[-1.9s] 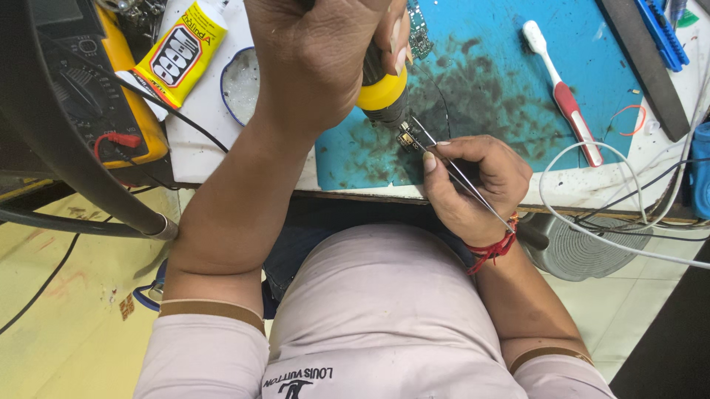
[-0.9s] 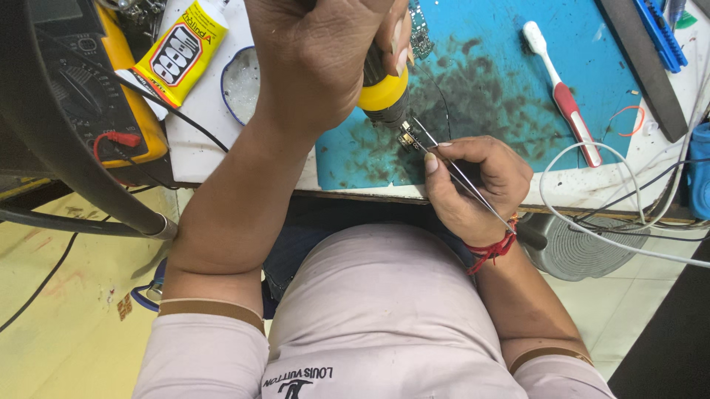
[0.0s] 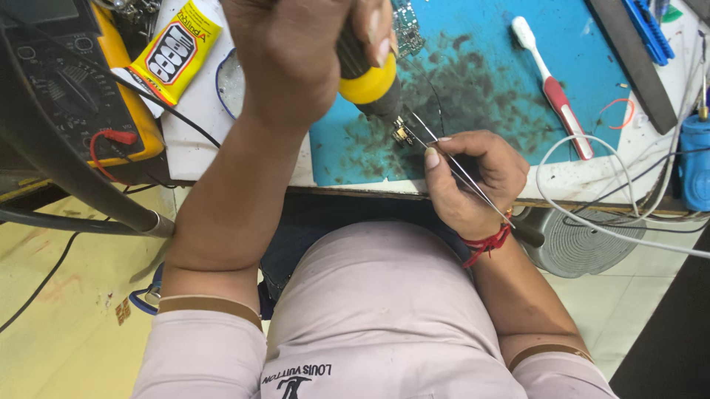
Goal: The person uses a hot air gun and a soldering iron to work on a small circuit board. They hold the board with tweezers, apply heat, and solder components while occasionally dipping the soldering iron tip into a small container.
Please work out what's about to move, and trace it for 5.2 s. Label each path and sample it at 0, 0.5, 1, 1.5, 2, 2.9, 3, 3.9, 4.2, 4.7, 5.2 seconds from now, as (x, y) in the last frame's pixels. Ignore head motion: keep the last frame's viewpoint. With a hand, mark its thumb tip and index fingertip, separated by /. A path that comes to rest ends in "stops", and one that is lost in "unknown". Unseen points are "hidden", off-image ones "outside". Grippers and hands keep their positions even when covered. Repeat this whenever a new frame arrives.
yellow and black hot air gun: (362, 69) (92, 251) outside outside hidden hidden hidden hidden hidden hidden hidden
metal tweezers: (459, 171) (460, 159) (455, 154) (457, 153) (462, 162) (454, 152) (457, 158) (432, 180) (433, 181) (460, 166) (453, 165)
round blue tin of flux paste: (232, 83) (232, 83) (232, 83) (232, 83) (232, 83) (266, 107) (311, 138) (358, 154) (359, 155) (337, 147) (262, 85)
left hand: outside/(359, 26) outside/(54, 244) outside (171, 150)/(185, 141) (367, 140)/(366, 128) (312, 121)/(228, 73) (347, 152)/(271, 101) (389, 168)/(330, 133) (390, 169)/(330, 134) (373, 161)/(304, 120) (312, 119)/(228, 72)
right hand: (436, 148)/(446, 145) (435, 138)/(447, 133) (428, 131)/(437, 130) (433, 131)/(443, 128) (438, 138)/(449, 135) (434, 147)/(450, 135) (434, 151)/(452, 138) (410, 163)/(417, 157) (408, 164)/(415, 158) (436, 151)/(446, 146) (427, 150)/(434, 144)

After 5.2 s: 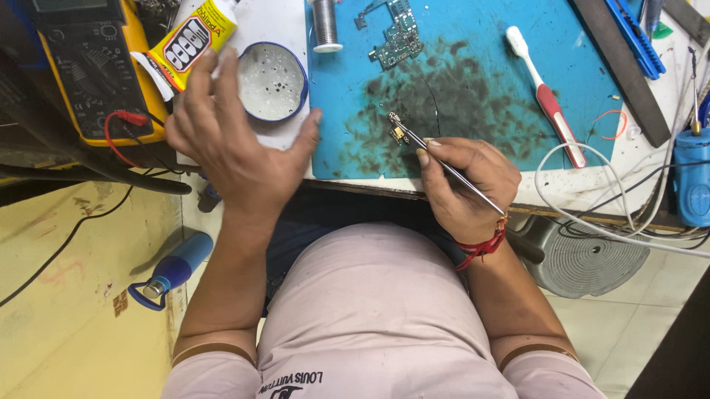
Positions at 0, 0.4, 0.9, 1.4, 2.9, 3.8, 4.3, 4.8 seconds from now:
left hand: (316, 117)/(240, 67) (383, 160)/(375, 149) (388, 160)/(380, 148) (390, 159)/(383, 144) (393, 157)/(386, 140) stops

